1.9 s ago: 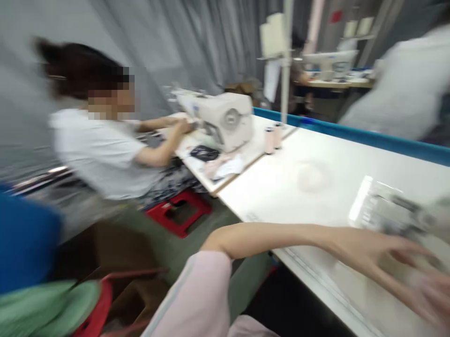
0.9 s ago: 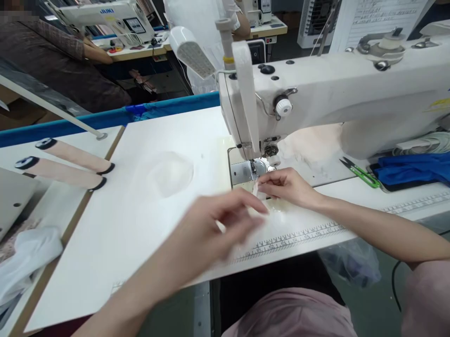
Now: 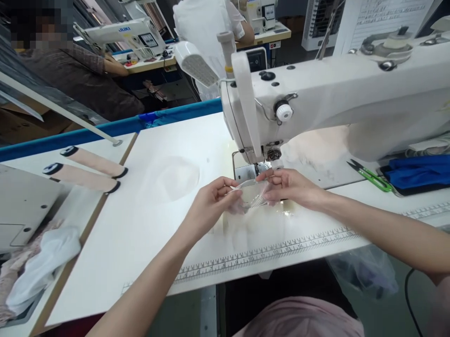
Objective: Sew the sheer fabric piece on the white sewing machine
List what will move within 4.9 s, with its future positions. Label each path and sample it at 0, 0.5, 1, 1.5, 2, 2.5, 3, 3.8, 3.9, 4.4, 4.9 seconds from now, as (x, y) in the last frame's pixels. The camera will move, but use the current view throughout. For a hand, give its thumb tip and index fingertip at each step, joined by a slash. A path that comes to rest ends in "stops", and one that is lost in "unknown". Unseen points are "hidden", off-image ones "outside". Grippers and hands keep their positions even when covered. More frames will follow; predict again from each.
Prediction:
sheer pale fabric piece: (253, 212) (260, 210) (255, 213) (254, 216) (255, 217) (253, 219) (254, 217) (268, 214) (274, 215) (276, 211) (269, 207)
left hand: (248, 190)/(241, 189) (267, 199)/(257, 198) (260, 193)/(258, 194) (262, 200)/(259, 197) (260, 193)/(257, 201) (262, 195)/(254, 204) (260, 190)/(255, 202) (267, 199)/(258, 181) unknown
right hand: (265, 198)/(258, 182) (266, 195)/(263, 188) (261, 195)/(257, 189) (263, 193)/(259, 191) (265, 194)/(257, 196) (266, 194)/(266, 196) (273, 183)/(264, 182) (275, 198)/(262, 190) (277, 199)/(273, 199) (265, 195)/(276, 195) (257, 197)/(271, 202)

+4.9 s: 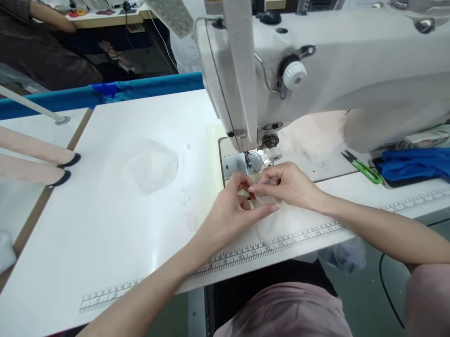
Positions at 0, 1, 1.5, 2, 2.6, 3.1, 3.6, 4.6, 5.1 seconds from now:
sheer pale fabric piece: (262, 202) (259, 211) (259, 212) (259, 213) (258, 216) (258, 216) (256, 217) (258, 218) (260, 222)
left hand: (273, 202)/(251, 191) (245, 191)/(243, 193) (244, 190)/(250, 188) (245, 190)/(249, 190) (244, 192)/(247, 193) (244, 193)/(249, 190) (243, 191)/(249, 189) (246, 194)/(253, 184) (249, 198)/(257, 192)
right hand: (248, 191)/(264, 197) (261, 184)/(255, 187) (254, 191)/(252, 185) (254, 191)/(253, 185) (255, 191)/(254, 188) (255, 190)/(254, 188) (256, 191)/(252, 184) (265, 197)/(261, 200) (262, 207)/(261, 206)

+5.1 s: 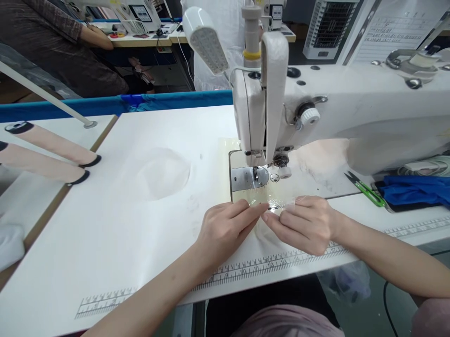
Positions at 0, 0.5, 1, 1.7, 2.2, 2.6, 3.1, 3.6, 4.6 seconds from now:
sheer pale fabric piece: (267, 236) (268, 236) (268, 238) (272, 245) (265, 216) (265, 208) (263, 198) (262, 193) (263, 190)
left hand: (258, 211)/(266, 206) (259, 211)/(265, 206) (258, 211)/(259, 215) (264, 226)/(263, 235) (257, 208)/(258, 199) (259, 216)/(265, 207) (255, 203)/(264, 195) (256, 199)/(262, 187) (257, 196)/(260, 184)
right hand: (270, 221)/(268, 220) (272, 227)/(270, 223) (272, 224)/(269, 221) (273, 221)/(269, 225) (264, 191)/(259, 194) (269, 191)/(258, 187) (274, 191)/(263, 184) (270, 188)/(264, 181) (267, 186)/(264, 179)

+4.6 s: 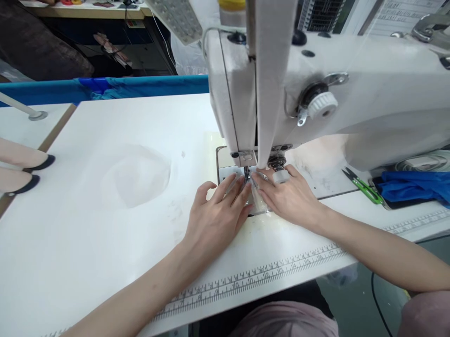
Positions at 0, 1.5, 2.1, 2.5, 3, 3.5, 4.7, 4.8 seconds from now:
sheer pale fabric piece: (256, 193) (255, 192) (253, 194) (252, 191) (253, 184) (250, 184) (249, 182) (246, 182)
left hand: (249, 200)/(252, 185) (248, 191)/(252, 198) (242, 208)/(257, 196) (243, 204)/(256, 193) (241, 194)/(251, 187) (242, 196)/(250, 189) (241, 191)/(242, 181) (234, 187)/(234, 175)
right hand: (261, 188)/(257, 179) (260, 190)/(258, 188) (267, 197)/(262, 203) (269, 192)/(263, 199) (268, 186)/(257, 185) (260, 193)/(256, 188) (255, 196)/(260, 180) (257, 197)/(260, 182)

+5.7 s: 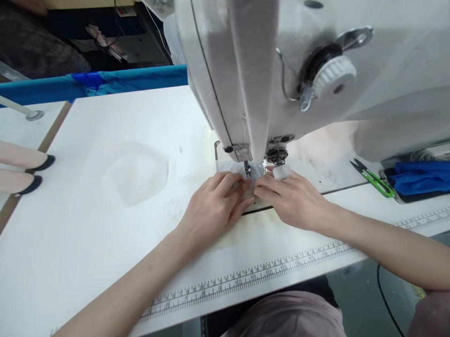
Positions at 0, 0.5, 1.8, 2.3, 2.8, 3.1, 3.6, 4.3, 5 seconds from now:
sheer pale fabric piece: (252, 185) (252, 186) (249, 181) (248, 180) (245, 179) (245, 178) (243, 175) (235, 166) (229, 175)
left hand: (249, 198)/(250, 184) (259, 207)/(253, 184) (247, 207)/(251, 193) (247, 205)/(251, 191) (241, 202)/(251, 190) (244, 205)/(247, 192) (246, 200)/(246, 185) (250, 198)/(248, 178) (216, 181)/(222, 182)
right hand: (270, 190)/(259, 194) (272, 183)/(259, 183) (263, 197)/(255, 191) (263, 196)/(255, 191) (271, 185)/(254, 184) (272, 186)/(258, 190) (270, 184)/(254, 184) (271, 181)/(256, 180) (267, 190)/(249, 182)

